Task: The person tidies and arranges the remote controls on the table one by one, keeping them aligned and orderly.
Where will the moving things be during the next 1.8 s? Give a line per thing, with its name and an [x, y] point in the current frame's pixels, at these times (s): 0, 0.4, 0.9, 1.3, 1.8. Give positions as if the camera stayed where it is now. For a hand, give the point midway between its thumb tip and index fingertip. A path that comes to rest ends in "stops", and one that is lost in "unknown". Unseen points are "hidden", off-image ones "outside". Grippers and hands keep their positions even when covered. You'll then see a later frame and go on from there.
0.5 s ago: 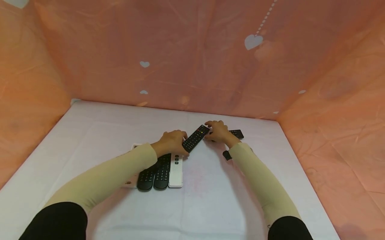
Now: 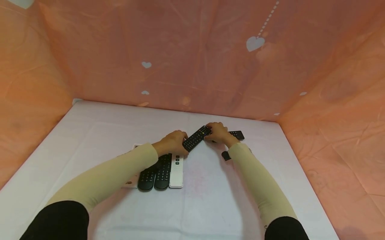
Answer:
black remote control: [197, 139] [197, 136] [193, 140] [192, 148] [191, 157]
left hand: [186, 147] [187, 145] [186, 149] [186, 159] [188, 175]
right hand: [203, 132] [203, 128] [199, 128] [196, 132] [192, 140]

